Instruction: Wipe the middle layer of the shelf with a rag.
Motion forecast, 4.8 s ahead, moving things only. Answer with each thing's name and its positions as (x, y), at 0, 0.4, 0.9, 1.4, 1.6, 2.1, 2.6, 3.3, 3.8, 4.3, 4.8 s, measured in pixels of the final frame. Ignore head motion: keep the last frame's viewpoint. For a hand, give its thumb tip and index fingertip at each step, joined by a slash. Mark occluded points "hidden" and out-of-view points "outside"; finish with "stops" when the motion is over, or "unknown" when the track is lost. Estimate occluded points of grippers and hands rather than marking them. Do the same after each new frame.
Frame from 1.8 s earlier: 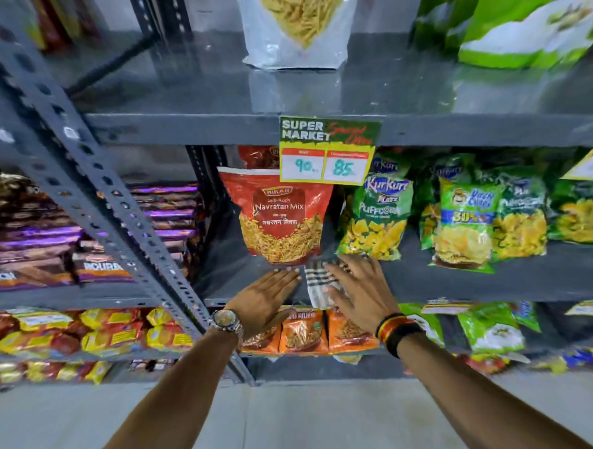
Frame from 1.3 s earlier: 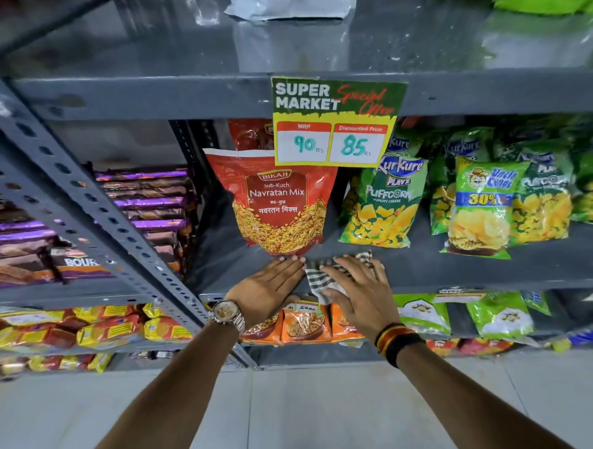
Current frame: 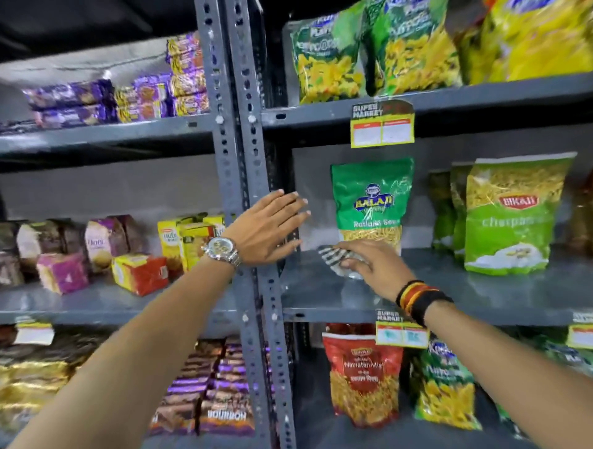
black-and-white checkered rag: (340, 260) (297, 261) (298, 246) (287, 272) (296, 282) (300, 294) (311, 290) (308, 285) (349, 273) (379, 299) (390, 302)
left hand: (298, 237)/(304, 207) (288, 241)/(296, 217) (285, 240)/(288, 222) (286, 240)/(288, 221) (286, 240)/(289, 220) (286, 241)/(288, 220) (286, 248)/(290, 225) (285, 248)/(291, 225) (287, 247)/(291, 225) (292, 255)/(293, 234) (345, 317)/(343, 293)
right hand: (346, 261)/(339, 247) (301, 261)/(294, 251) (297, 238)/(299, 244) (287, 273)/(281, 270) (297, 281)/(288, 278) (301, 293)/(290, 288) (316, 287)/(302, 283) (313, 284)/(305, 275) (353, 276)/(338, 266) (385, 304)/(373, 292) (395, 302)/(382, 293)

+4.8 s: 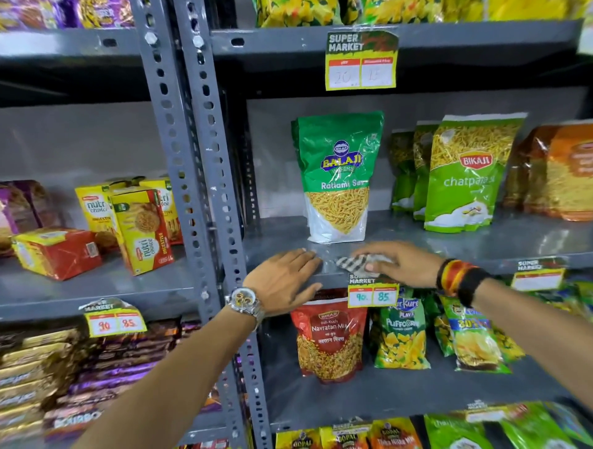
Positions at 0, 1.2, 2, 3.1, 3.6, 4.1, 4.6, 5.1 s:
black-and-white checkered rag: (362, 265) (358, 231) (377, 260) (365, 202) (371, 222) (394, 223) (408, 237) (394, 226)
left hand: (317, 283)/(313, 259) (319, 282)/(315, 258) (318, 283)/(315, 260) (373, 280)/(372, 250) (376, 281)/(374, 252) (367, 279)/(358, 251) stops
right hand: (368, 264)/(354, 255) (364, 230)/(351, 223) (382, 261)/(369, 251) (365, 204)/(366, 199) (373, 223)/(368, 217) (396, 225)/(386, 220) (412, 238)/(399, 231) (399, 228)/(388, 222)

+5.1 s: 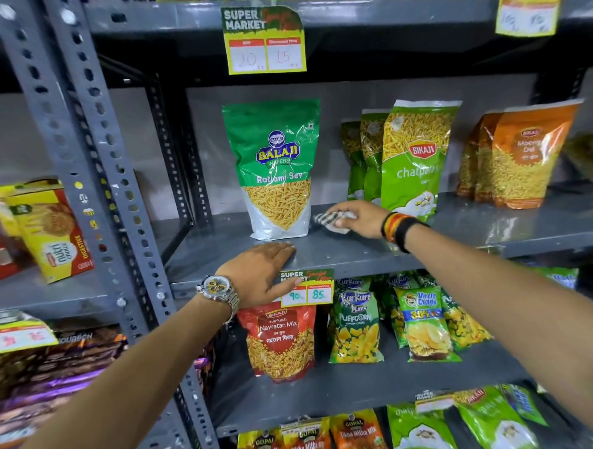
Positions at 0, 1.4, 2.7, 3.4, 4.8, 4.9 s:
black-and-white checkered rag: (334, 220) (395, 224) (467, 229) (449, 217) (470, 220) (479, 231)
left hand: (297, 278)/(291, 247) (356, 270)/(336, 241) (374, 267)/(349, 241) (443, 257)/(419, 233) (448, 255)/(414, 243) (451, 256)/(414, 245)
right hand: (337, 223)/(328, 217) (402, 223)/(388, 216) (469, 230)/(451, 222) (455, 218)/(441, 213) (472, 223)/(459, 219) (485, 234)/(468, 228)

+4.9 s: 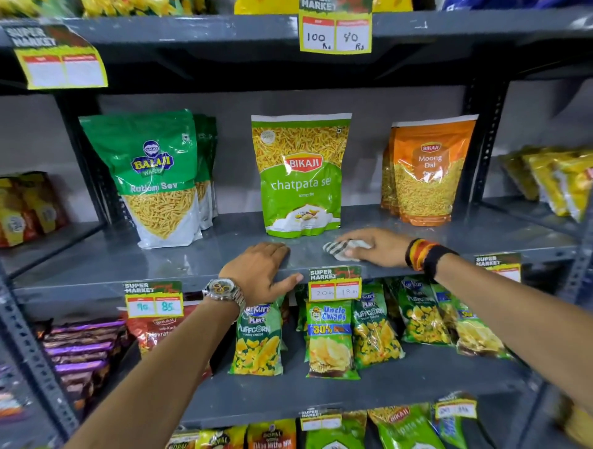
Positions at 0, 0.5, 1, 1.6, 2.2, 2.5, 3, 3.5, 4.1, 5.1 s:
black-and-white checkered rag: (345, 248) (370, 259) (363, 201) (341, 207) (367, 228) (360, 224) (388, 234) (452, 218) (414, 225) (520, 217)
left hand: (299, 273)/(282, 259) (299, 274)/(281, 260) (346, 273)/(337, 241) (344, 272)/(339, 240) (338, 272)/(331, 242) (337, 272)/(325, 243) (338, 270)/(322, 245) (342, 270)/(326, 247) (399, 265)/(377, 239) (409, 265)/(383, 239)
right hand: (347, 252)/(338, 244) (373, 261)/(361, 252) (364, 201)/(362, 195) (343, 211)/(339, 205) (367, 229)/(357, 225) (363, 227)/(356, 222) (390, 234)/(379, 227) (450, 221)/(439, 211) (415, 226)/(405, 221) (517, 217)/(501, 209)

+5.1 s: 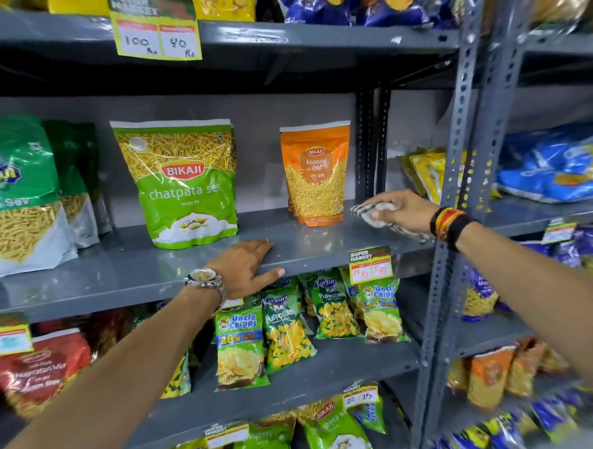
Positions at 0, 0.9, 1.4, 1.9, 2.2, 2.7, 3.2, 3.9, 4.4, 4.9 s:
black-and-white checkered rag: (376, 215) (386, 223) (400, 210) (368, 184) (351, 192) (373, 208) (394, 220) (381, 197) (352, 207) (379, 219)
left hand: (282, 269)/(269, 244) (336, 255)/(317, 235) (340, 255)/(324, 236) (364, 245)/(347, 226) (363, 247)/(348, 227) (363, 248)/(346, 231) (355, 251)/(333, 237) (338, 254)/(319, 233) (337, 256)/(320, 232) (330, 256)/(314, 234)
right hand: (373, 215)/(363, 209) (385, 226)/(371, 221) (401, 212)/(390, 205) (368, 186)/(363, 183) (357, 195)/(350, 190) (384, 206)/(366, 207) (393, 217)/(377, 216) (386, 194)/(371, 191) (356, 208)/(346, 208) (376, 220)/(362, 215)

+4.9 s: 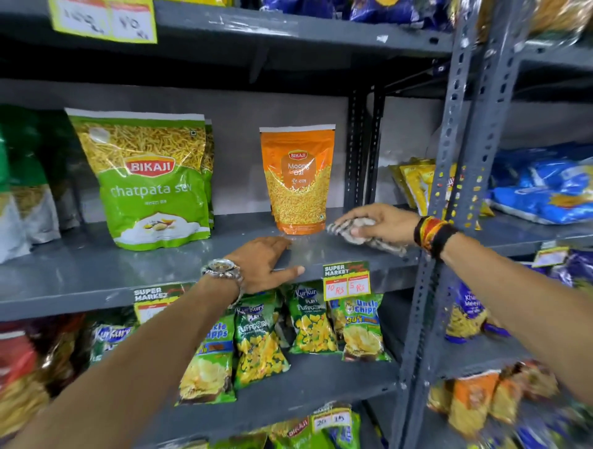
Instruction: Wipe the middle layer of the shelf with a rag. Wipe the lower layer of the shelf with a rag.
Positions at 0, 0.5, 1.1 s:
black-and-white checkered rag: (357, 231) (293, 250) (325, 355)
left hand: (301, 269)/(288, 243) (228, 286)/(224, 256) (269, 358)/(272, 327)
right hand: (353, 232)/(339, 226) (292, 255)/(292, 243) (324, 358)/(317, 345)

